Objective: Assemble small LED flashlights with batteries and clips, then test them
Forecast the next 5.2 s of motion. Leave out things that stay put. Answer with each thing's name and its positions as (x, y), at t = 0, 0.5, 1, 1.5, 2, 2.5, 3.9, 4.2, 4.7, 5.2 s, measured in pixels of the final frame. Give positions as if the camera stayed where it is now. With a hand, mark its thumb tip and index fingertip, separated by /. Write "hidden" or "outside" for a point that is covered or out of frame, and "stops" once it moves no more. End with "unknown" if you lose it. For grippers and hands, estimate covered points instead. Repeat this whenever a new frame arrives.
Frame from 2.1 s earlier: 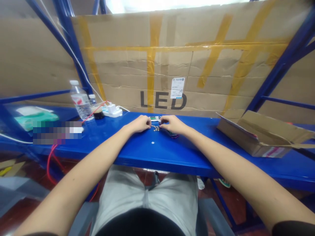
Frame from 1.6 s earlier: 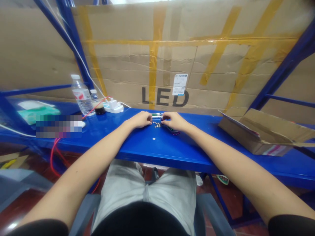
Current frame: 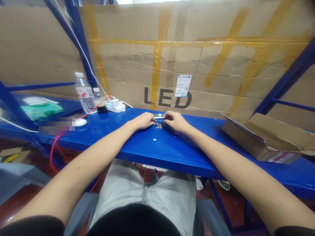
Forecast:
purple mini LED flashlight: (164, 117) (164, 117) (163, 116) (163, 116) (161, 115) (157, 115) (161, 116) stops
left hand: (154, 123)/(156, 124) (156, 118)/(157, 117) (162, 118)/(162, 116) (162, 118)/(162, 117) (163, 114)/(161, 113) (159, 110)/(159, 111) (161, 115)/(162, 117) (162, 118)/(163, 118) stops

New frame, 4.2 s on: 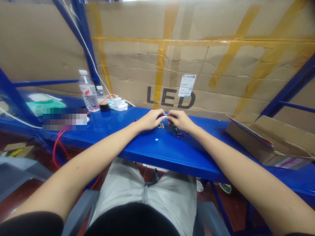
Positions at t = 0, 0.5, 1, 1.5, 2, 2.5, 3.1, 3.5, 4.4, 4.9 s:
purple mini LED flashlight: (163, 117) (163, 116) (163, 116) (163, 116) (164, 117) (163, 115) (163, 115) (164, 116) (165, 117) (155, 115)
left hand: (165, 117)/(165, 118) (163, 117)/(165, 117) (165, 118)/(165, 118) (165, 117)/(165, 117) (165, 115)/(165, 118) (168, 117)/(166, 117) (166, 117)/(167, 117) (166, 115)/(168, 118) (169, 117)/(170, 119) (157, 117)/(159, 116)

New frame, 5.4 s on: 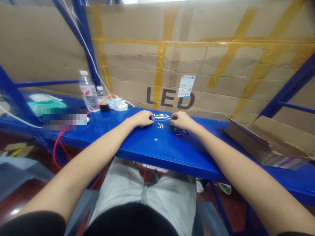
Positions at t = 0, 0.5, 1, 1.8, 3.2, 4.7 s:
purple mini LED flashlight: (152, 118) (153, 119) (153, 118) (160, 116) (162, 117) (163, 115)
flashlight end cap with clip: hidden hidden (177, 133) (166, 117) (168, 118) (169, 119)
left hand: (153, 122)/(151, 122) (154, 122)/(153, 121) (156, 122)/(154, 121) (165, 117)/(163, 120) (167, 121)/(165, 119) (166, 119)/(164, 115)
right hand: (172, 121)/(172, 123) (173, 132)/(178, 132) (181, 137)/(180, 135) (165, 119)/(167, 118) (166, 121)/(172, 118) (170, 120)/(169, 124)

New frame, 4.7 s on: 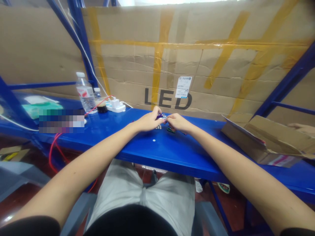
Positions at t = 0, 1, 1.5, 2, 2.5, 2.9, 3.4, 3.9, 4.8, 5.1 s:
flashlight end cap with clip: (166, 119) (166, 118) (166, 121) (165, 124) (164, 126) (167, 127) (169, 132) stops
left hand: (163, 119)/(162, 115) (161, 117)/(162, 117) (162, 118)/(165, 114) (162, 115)/(163, 113) (164, 114)/(166, 111) (150, 98)/(161, 104) (146, 96)/(160, 104) stops
right hand: (167, 121)/(167, 124) (167, 119)/(167, 122) (163, 118)/(162, 121) (163, 118)/(162, 122) (163, 120)/(161, 117) (160, 122)/(160, 124) (160, 127)/(160, 128) stops

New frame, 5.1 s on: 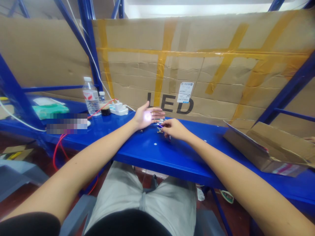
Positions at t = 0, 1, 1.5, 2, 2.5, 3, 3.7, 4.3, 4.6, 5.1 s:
left hand: (149, 100)/(162, 110) (149, 101)/(162, 110) (149, 101)/(162, 111) (149, 101)/(162, 111) (149, 100)/(162, 111) (162, 121)/(163, 119) (158, 121)/(159, 121) (157, 124)/(157, 123) (156, 123)/(156, 123) (147, 126)/(144, 125)
right hand: (164, 130)/(161, 131) (164, 129)/(161, 130) (164, 125)/(165, 130) (163, 124)/(165, 131) (164, 125)/(165, 130) (166, 123)/(164, 125) (169, 122)/(167, 121) (170, 125)/(167, 126) (172, 125)/(168, 125) (173, 123)/(170, 125)

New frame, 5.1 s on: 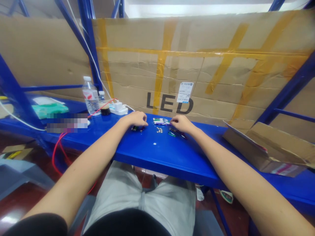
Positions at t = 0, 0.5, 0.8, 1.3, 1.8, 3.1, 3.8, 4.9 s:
purple mini LED flashlight body: hidden (159, 118) (165, 118) (167, 121) stops
left hand: (146, 126)/(144, 125) (161, 119)/(159, 117) (160, 119)/(161, 117) (155, 128)/(157, 128) (157, 125)/(160, 125) (162, 120)/(165, 119) (157, 128)/(159, 129) (165, 123)/(166, 123)
right hand: (173, 123)/(170, 124) (161, 125)/(161, 125) (164, 124)/(164, 124) (167, 125)/(167, 125) (167, 127)/(163, 126) (168, 123)/(163, 122) (168, 125)/(163, 123) (165, 125)/(162, 124)

